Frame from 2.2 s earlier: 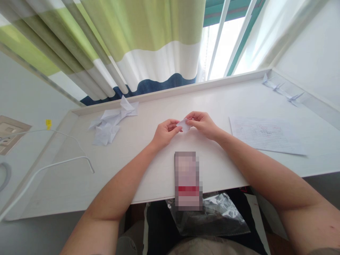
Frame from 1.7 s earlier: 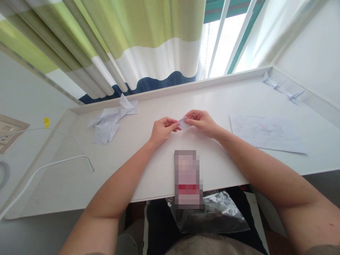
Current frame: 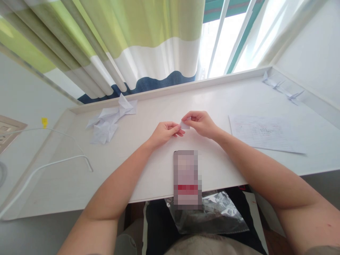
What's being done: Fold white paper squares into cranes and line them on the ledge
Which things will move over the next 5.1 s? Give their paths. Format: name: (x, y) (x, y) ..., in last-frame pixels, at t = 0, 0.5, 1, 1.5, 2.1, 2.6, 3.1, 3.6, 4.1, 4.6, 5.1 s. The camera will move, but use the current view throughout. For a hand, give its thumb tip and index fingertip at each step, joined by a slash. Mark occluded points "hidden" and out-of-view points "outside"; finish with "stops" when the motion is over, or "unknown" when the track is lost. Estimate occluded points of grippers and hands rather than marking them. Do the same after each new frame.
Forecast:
small folded white paper: (185, 125) (180, 119) (181, 119) (181, 121) (186, 119) (186, 121) (185, 122) (182, 118) (181, 124) (182, 126) (182, 129)
left hand: (184, 125)/(182, 130) (180, 122)/(178, 125) (180, 123)/(180, 127) (185, 127)/(183, 128) (186, 126)/(183, 130) (187, 126)/(183, 132) (188, 127)/(185, 133) (183, 120)/(182, 128) (184, 128)/(184, 123) (179, 126)/(177, 125) (179, 127)/(179, 126)
right hand: (184, 121)/(183, 123) (188, 122)/(181, 115) (182, 124)/(181, 126) (180, 120)/(184, 118) (178, 123)/(181, 120) (179, 122)/(183, 127) (179, 123)/(184, 127) (182, 115)/(185, 120) (178, 120)/(185, 124) (183, 125)/(182, 122) (184, 125)/(181, 124)

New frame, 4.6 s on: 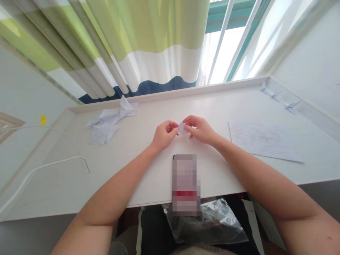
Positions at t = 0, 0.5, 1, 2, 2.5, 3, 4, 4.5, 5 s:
small folded white paper: (182, 130) (182, 133) (183, 135) stops
left hand: (179, 129)/(178, 128) (179, 131)/(180, 129) (179, 132)/(181, 131) (180, 138)/(183, 133) (180, 139)/(179, 137) (176, 130)/(176, 132) (178, 130)/(177, 131) (178, 132)/(176, 130) (177, 131)/(177, 134)
right hand: (184, 129)/(182, 126) (184, 129)/(181, 128) (184, 131)/(181, 131) (187, 133)/(185, 136) (188, 134)/(185, 131) (187, 134)/(184, 137) (190, 136)/(181, 142) (190, 134)/(182, 131) (181, 134)/(181, 136)

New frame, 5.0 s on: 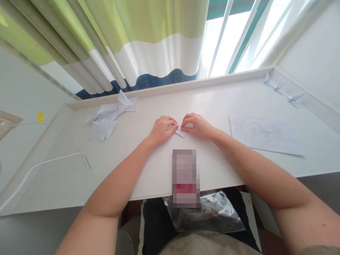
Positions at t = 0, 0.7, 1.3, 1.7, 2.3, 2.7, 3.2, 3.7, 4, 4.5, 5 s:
left hand: (176, 126)/(177, 129) (177, 132)/(180, 131) (178, 132)/(181, 133) (177, 133)/(183, 135) (177, 135)/(186, 137) (178, 135)/(181, 133) (181, 136)/(181, 137) (180, 135)/(178, 137) (178, 138)/(176, 136) (178, 132)/(176, 135) (180, 130)/(176, 131)
right hand: (181, 129)/(181, 131) (183, 130)/(181, 132) (183, 128)/(185, 127) (185, 127)/(185, 127) (185, 130)/(185, 132) (188, 130)/(185, 131) (186, 133)/(186, 133) (186, 129)/(184, 134) (186, 139)/(184, 139) (186, 137)/(185, 138) (184, 128)/(185, 131)

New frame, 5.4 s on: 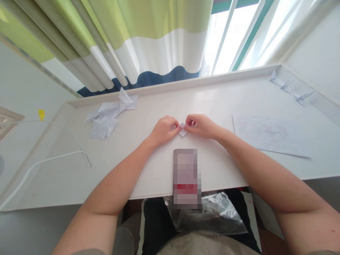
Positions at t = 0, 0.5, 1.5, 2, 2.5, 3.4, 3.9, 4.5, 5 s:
left hand: (180, 128)/(178, 129) (182, 126)/(181, 123) (176, 124)/(180, 119) (177, 125)/(179, 122) (179, 125)/(179, 121) (179, 128)/(181, 125) (179, 128)/(182, 129) (180, 130)/(181, 131) (180, 129)/(183, 132)
right hand: (186, 128)/(188, 128) (187, 125)/(184, 119) (187, 126)/(185, 121) (189, 128)/(182, 130) (189, 127)/(180, 130) (186, 127)/(182, 124) (184, 127)/(182, 130) (187, 125)/(184, 126) (190, 120)/(189, 124)

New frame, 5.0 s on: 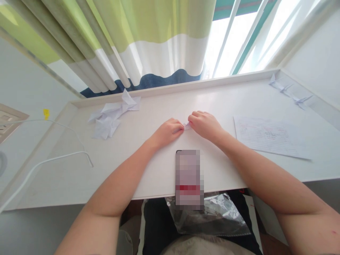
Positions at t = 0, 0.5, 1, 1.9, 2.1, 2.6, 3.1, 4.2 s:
left hand: (182, 131)/(184, 133) (182, 130)/(188, 130) (183, 131)/(188, 131) (181, 131)/(186, 125) (181, 131)/(186, 126) (181, 131)/(185, 123) (182, 118)/(181, 119) (183, 131)/(184, 131)
right hand: (192, 121)/(190, 126) (192, 123)/(185, 124) (194, 122)/(191, 127) (187, 131)/(180, 119) (187, 126)/(179, 121) (191, 123)/(181, 119) (186, 119)/(183, 117) (187, 127)/(182, 127)

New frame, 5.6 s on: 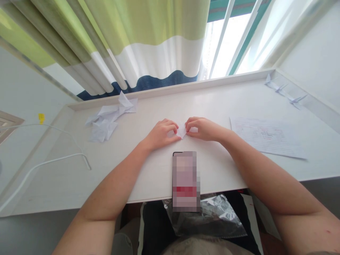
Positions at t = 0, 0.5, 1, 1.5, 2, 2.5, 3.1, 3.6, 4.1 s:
small folded white paper: (181, 132) (182, 131) (182, 130) (181, 130) (178, 126) stops
left hand: (180, 138)/(176, 136) (179, 132)/(179, 135) (179, 127)/(178, 126) (178, 129)/(180, 128) (176, 126)/(178, 126) (178, 125)/(175, 127) (181, 128)/(182, 125) (177, 128)/(180, 123) (175, 128)/(178, 126)
right hand: (188, 133)/(188, 136) (187, 129)/(186, 131) (185, 128)/(182, 126) (183, 127)/(184, 129) (184, 125)/(181, 127) (183, 126)/(180, 120) (185, 124)/(188, 123) (183, 125)/(179, 123) (181, 127)/(175, 122)

